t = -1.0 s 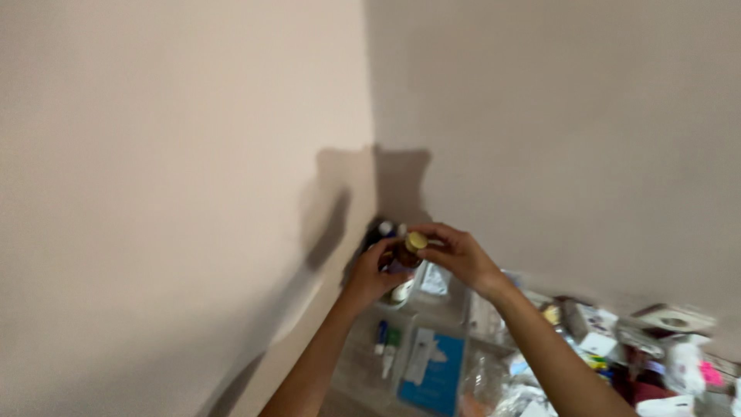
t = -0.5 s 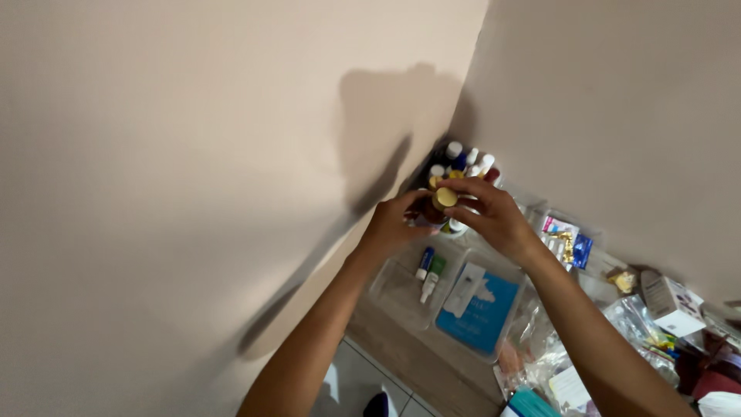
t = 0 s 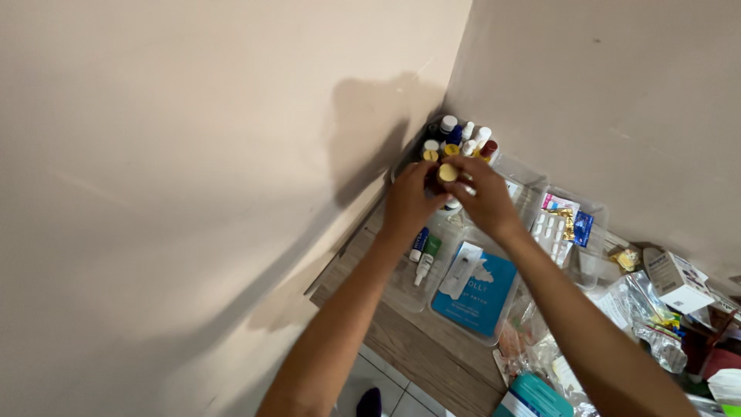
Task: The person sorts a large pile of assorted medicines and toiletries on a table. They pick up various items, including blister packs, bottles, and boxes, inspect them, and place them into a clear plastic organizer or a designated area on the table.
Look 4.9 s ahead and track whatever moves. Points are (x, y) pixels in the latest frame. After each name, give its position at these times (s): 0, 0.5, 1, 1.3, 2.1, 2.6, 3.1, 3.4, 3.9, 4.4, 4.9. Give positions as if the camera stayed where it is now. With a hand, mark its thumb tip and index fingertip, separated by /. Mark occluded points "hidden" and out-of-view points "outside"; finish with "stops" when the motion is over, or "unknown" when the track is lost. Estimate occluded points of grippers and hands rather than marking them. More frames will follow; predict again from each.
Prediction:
brown glass bottle with gold cap: (443, 180) (432, 192) (429, 196) (430, 205) stops
white spray bottle: hidden hidden hidden hidden hidden (588, 310) (589, 311) (681, 314) outside outside outside
clear plastic bag with white label: (617, 306) (617, 306) (617, 306) (617, 306) (659, 339) (614, 333) (660, 351) outside outside outside outside
left hand: (449, 194)/(437, 167) (434, 203)/(426, 185) (435, 208)/(431, 186) (536, 254)/(543, 223) (595, 324)/(593, 307) (560, 317)/(547, 302) (567, 321)/(556, 310) (669, 347)/(644, 316) outside outside outside
right hand: (448, 183)/(448, 157) (437, 195)/(436, 177) (449, 230)/(451, 198) (562, 289)/(568, 263) (687, 372)/(694, 344) (591, 353)/(601, 326) (618, 358)/(622, 339) (716, 324)/(685, 304) outside outside outside

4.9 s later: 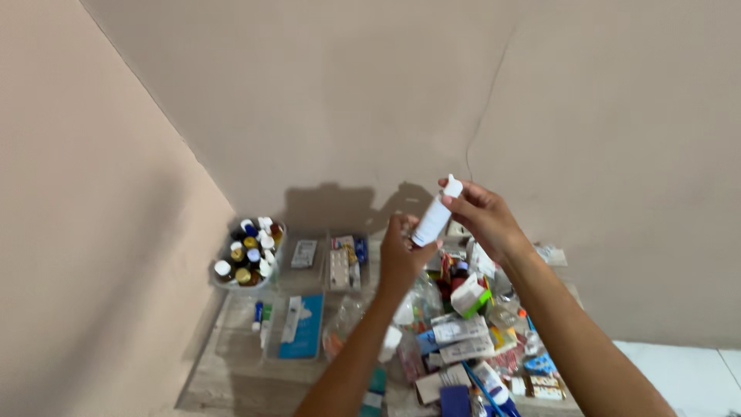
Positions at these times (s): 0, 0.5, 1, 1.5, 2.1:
white spray bottle: (437, 213) (416, 222) (358, 220) (371, 229) (364, 238)
clear plastic bag with white label: (415, 303) (415, 303) (387, 279) (375, 279) (387, 285)
left hand: (443, 241)/(418, 220) (414, 240)/(417, 232) (356, 234)/(363, 225) (365, 244)/(377, 236) (358, 255)/(370, 248)
right hand: (448, 198)/(441, 184) (432, 211)/(421, 195) (408, 325)/(397, 291) (433, 272)/(432, 262) (434, 311)/(425, 289)

